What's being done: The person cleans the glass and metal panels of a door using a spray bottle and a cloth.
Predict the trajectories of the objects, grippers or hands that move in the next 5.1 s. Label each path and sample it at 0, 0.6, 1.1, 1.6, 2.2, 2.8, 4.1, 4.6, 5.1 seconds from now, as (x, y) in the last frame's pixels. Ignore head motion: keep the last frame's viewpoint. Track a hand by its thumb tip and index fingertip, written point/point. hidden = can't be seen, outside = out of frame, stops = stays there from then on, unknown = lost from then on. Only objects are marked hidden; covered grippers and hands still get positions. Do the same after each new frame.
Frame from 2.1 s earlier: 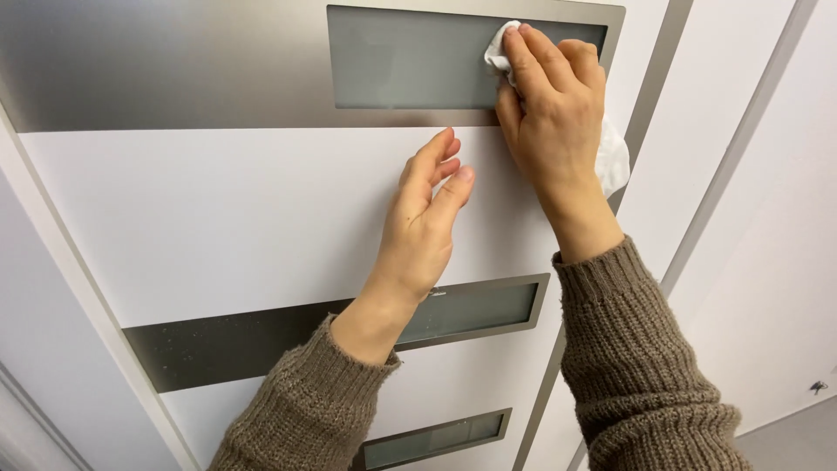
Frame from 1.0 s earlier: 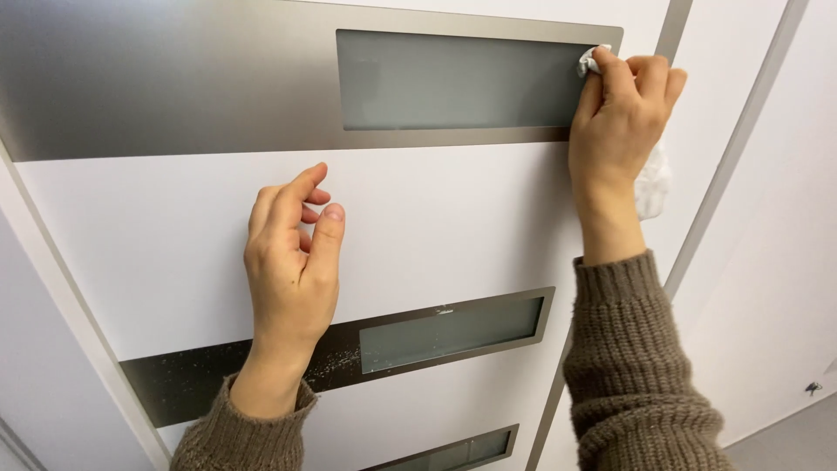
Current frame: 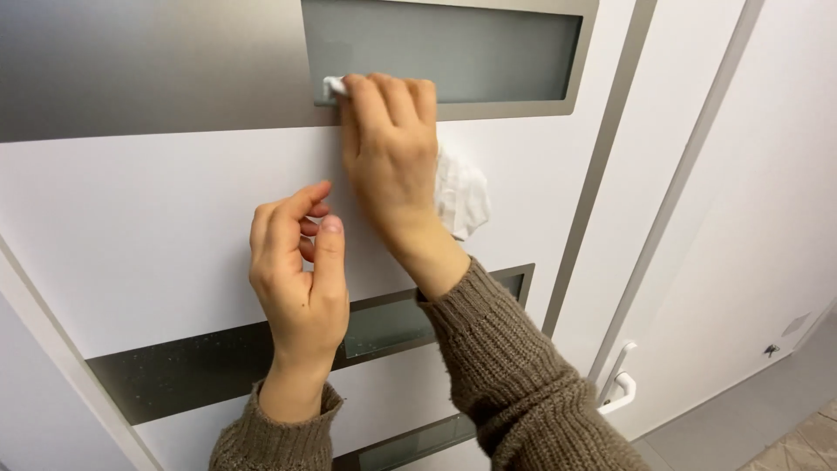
white cleaning cloth: (447, 177) (548, 103) (560, 94) (407, 124) (559, 200) (536, 273) (466, 318) (516, 335) (519, 322)
left hand: (323, 221)/(324, 192) (207, 264)/(212, 242) (261, 271)/(264, 251) (247, 288)/(253, 269) (242, 351)/(240, 331) (253, 383)/(247, 363) (285, 376)/(255, 344) (283, 376)/(257, 342) (280, 377)/(250, 345)
right hand: (365, 88)/(361, 80) (518, 70)/(559, 28) (499, 72)/(485, 30) (321, 66)/(349, 22) (557, 202)/(581, 175) (536, 279)/(547, 257) (456, 331)/(441, 316) (530, 365)/(509, 320) (526, 346)/(525, 298)

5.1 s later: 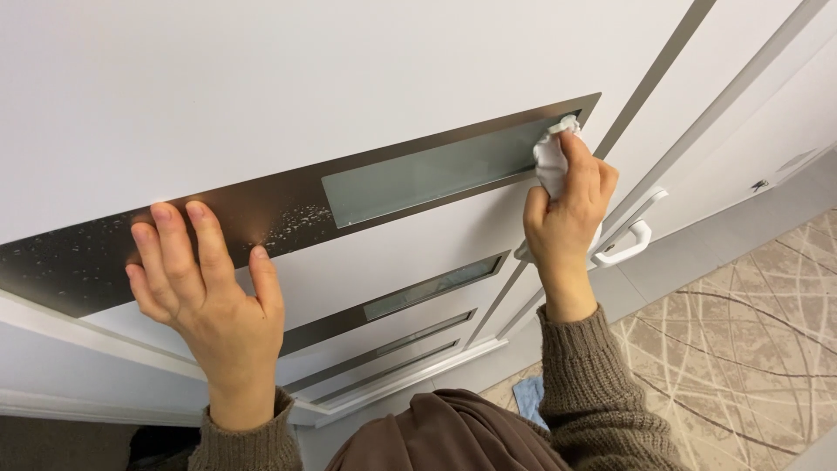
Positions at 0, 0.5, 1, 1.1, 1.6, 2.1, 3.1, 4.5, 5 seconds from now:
white cleaning cloth: (552, 167) (547, 157) (516, 158) (566, 149) (371, 213) (365, 200) (415, 238) (517, 208) (435, 291)
left hand: (252, 243)/(198, 208) (252, 243)/(195, 208) (258, 242)/(193, 205) (258, 241)/(194, 205) (261, 236)/(200, 198) (266, 243)/(213, 199) (279, 266)/(253, 236) (303, 285)/(289, 259) (422, 283)/(421, 269)
right hand: (554, 197)/(568, 136) (544, 179)/(572, 119) (529, 171)/(513, 140) (567, 166)/(558, 125) (373, 213)/(361, 179) (377, 201)/(371, 170) (366, 232)/(346, 219) (505, 198)/(491, 180) (428, 300)/(436, 253)

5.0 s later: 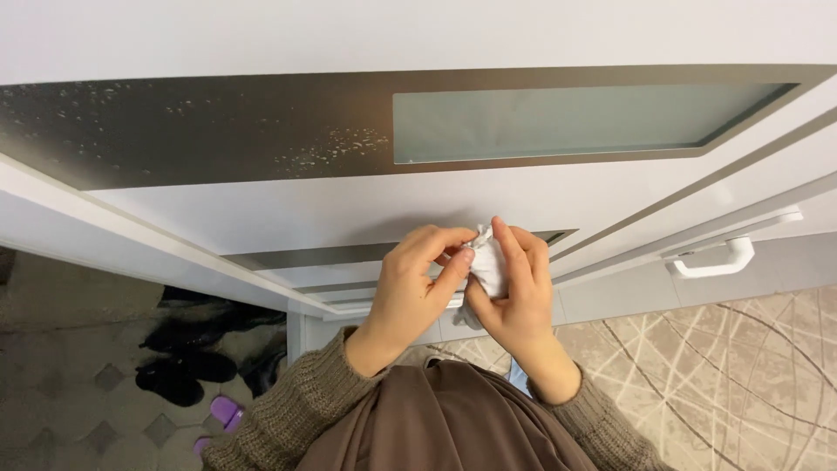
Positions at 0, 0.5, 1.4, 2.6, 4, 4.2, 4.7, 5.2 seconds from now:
white cleaning cloth: (484, 266) (453, 279) (504, 283) (473, 285) (431, 264) (434, 267) (433, 286) (419, 283)
left hand: (472, 254)/(476, 238) (446, 252)/(452, 227) (437, 289)/(423, 285) (401, 224)/(398, 227) (388, 201)/(417, 150) (388, 205)/(418, 152) (404, 216)/(417, 166) (390, 213)/(408, 160)
right hand: (470, 268)/(498, 221) (468, 244)/(462, 243) (578, 215)/(586, 213) (447, 170)/(457, 175) (434, 156)/(455, 159) (457, 172)/(472, 189) (444, 155)/(426, 158) (425, 143)/(410, 151)

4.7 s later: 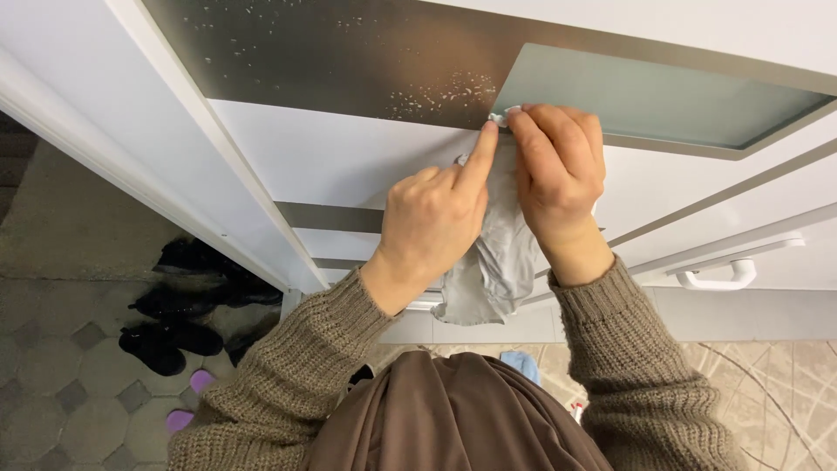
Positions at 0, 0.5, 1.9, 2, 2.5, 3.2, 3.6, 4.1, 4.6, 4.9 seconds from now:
white cleaning cloth: (494, 235) (484, 230) (497, 229) (492, 228) (481, 228) (599, 254) (647, 243) (614, 236) (535, 222) (481, 223)
left hand: (472, 172)/(502, 123) (461, 167)/(496, 116) (417, 189)/(427, 164) (417, 189)/(427, 164) (440, 190)/(451, 168) (438, 184)/(451, 167) (495, 182)/(510, 165) (466, 180)/(481, 163) (442, 186)/(451, 170) (408, 187)/(417, 170)
right hand: (529, 114)/(511, 116) (515, 101)/(501, 106) (551, 124)/(538, 128) (544, 123)/(532, 125) (508, 123)/(497, 127) (758, 148)/(734, 142) (732, 154)/(719, 155) (672, 133)/(659, 145) (559, 115)/(545, 127) (522, 106)/(508, 118)

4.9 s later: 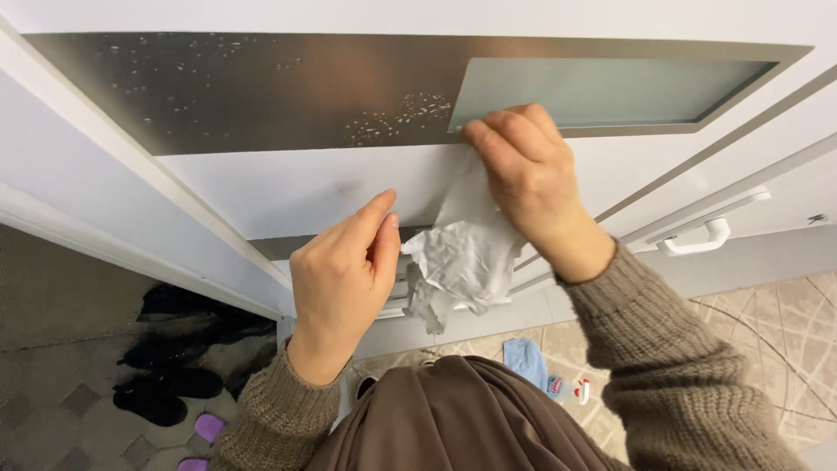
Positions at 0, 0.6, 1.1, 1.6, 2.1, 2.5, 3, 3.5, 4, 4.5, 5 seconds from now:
white cleaning cloth: (463, 241) (465, 242) (461, 240) (475, 248) (470, 243) (590, 240) (584, 229) (432, 245) (496, 255) (511, 256) (483, 271)
left hand: (384, 216)/(391, 198) (368, 222)/(374, 202) (385, 193)/(385, 160) (409, 191)/(414, 154) (420, 192)/(424, 160) (413, 189)/(419, 164) (421, 200)/(427, 173) (462, 205)/(462, 198) (478, 186)/(493, 179) (519, 207)/(532, 198) (476, 204)/(491, 212)
right hand: (485, 121)/(473, 134) (476, 122)/(467, 138) (483, 123)/(476, 137) (497, 126)/(489, 135) (479, 130)/(467, 138) (718, 120)/(692, 122) (479, 131)/(476, 135) (513, 151)/(513, 141) (517, 201)/(537, 160) (533, 226)/(557, 155) (495, 303)/(502, 281)

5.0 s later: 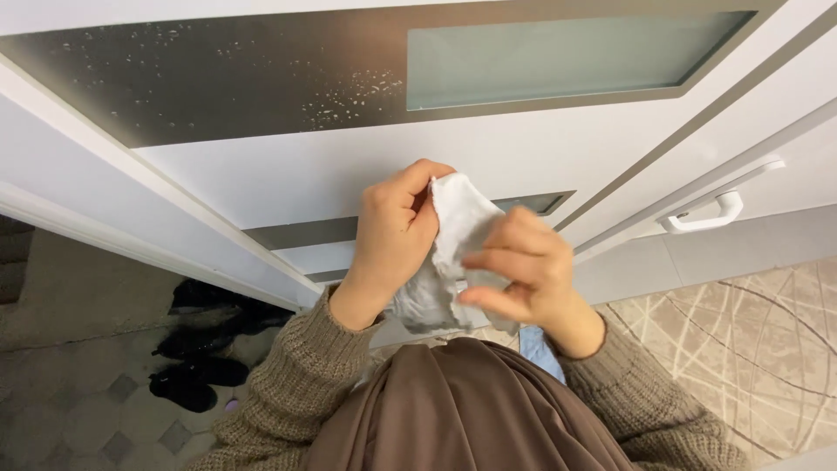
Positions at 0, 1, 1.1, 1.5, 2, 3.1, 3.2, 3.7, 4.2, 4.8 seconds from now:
white cleaning cloth: (451, 249) (460, 246) (470, 245) (506, 268) (482, 254) (520, 214) (523, 211) (552, 178) (540, 177) (528, 182)
left hand: (441, 182)/(456, 189) (425, 189)/(438, 190) (419, 189)/(433, 192) (464, 223)/(473, 219) (481, 197)/(493, 194) (487, 161)/(492, 164) (493, 153)/(503, 148) (475, 147)/(475, 128) (479, 152)/(482, 129) (495, 92)/(497, 108)
right hand: (458, 280)/(469, 258) (516, 205)/(513, 210) (526, 204)/(521, 209) (496, 229)/(502, 214) (499, 223)/(499, 173) (500, 180)/(504, 160) (507, 162)/(514, 148) (553, 83)/(551, 87) (532, 86)/(527, 92) (523, 87)/(525, 90)

